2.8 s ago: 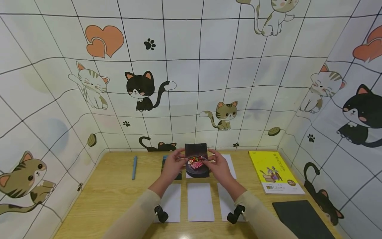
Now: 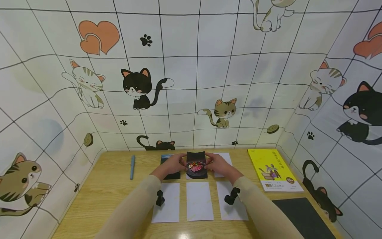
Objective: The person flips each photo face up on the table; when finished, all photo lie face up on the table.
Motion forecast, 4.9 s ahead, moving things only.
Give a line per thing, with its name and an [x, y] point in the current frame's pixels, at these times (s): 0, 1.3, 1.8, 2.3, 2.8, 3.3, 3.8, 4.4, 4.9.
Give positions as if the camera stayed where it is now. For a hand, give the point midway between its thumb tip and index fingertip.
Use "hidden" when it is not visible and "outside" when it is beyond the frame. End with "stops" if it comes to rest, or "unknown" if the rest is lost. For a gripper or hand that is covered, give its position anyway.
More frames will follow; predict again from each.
left hand: [189, 162] [190, 164] [190, 163] [189, 163] [194, 164] [213, 167] [221, 169] [226, 169] [226, 170]
right hand: [207, 160] [207, 162] [207, 162] [207, 162] [213, 163] [226, 165] [231, 167] stops

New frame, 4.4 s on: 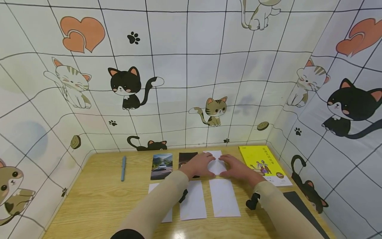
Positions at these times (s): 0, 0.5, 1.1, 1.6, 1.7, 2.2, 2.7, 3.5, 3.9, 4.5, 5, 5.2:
left hand: [218, 167] [218, 168] [219, 168] [220, 168] [220, 168] [220, 168] [219, 169] [217, 168] [217, 169] [216, 165] [216, 160] [217, 158]

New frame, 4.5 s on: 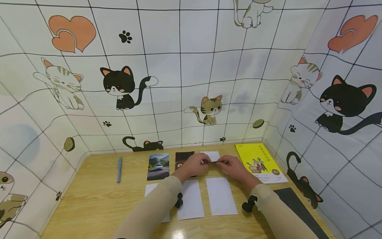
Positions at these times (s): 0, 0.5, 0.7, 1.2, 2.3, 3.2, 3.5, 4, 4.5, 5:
left hand: [212, 164] [212, 159] [213, 157] [213, 155] [215, 157] [204, 149] [202, 146] [202, 150] [205, 152] [205, 154]
right hand: [220, 163] [219, 160] [221, 158] [222, 152] [223, 146] [224, 153] [219, 156] [221, 154] [224, 152] [225, 152]

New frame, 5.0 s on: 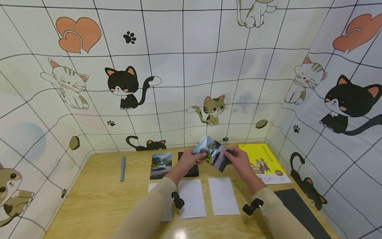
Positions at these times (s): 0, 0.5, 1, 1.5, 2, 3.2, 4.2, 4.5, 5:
car on mountain road photo: [213, 153] [210, 154] [210, 157] [213, 155] [214, 156] [215, 160] stops
right hand: [227, 152] [220, 163] [221, 152] [224, 149] [226, 149] [226, 154] [225, 157] stops

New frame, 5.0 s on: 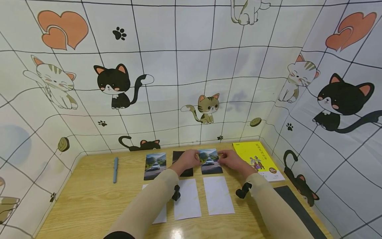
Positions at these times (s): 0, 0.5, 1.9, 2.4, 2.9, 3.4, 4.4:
left hand: [203, 158] [203, 158] [153, 207] [151, 211] stops
right hand: [220, 157] [221, 155] [162, 206] [155, 213] stops

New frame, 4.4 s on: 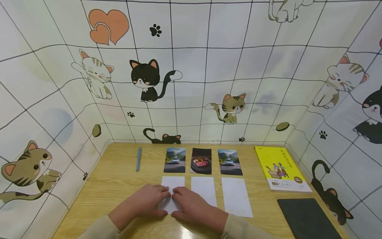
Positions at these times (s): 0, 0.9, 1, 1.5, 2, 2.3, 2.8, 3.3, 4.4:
right hand: [174, 206] [173, 207] [173, 207] [173, 206] [173, 204] [173, 204] [173, 203] [174, 202] [174, 196]

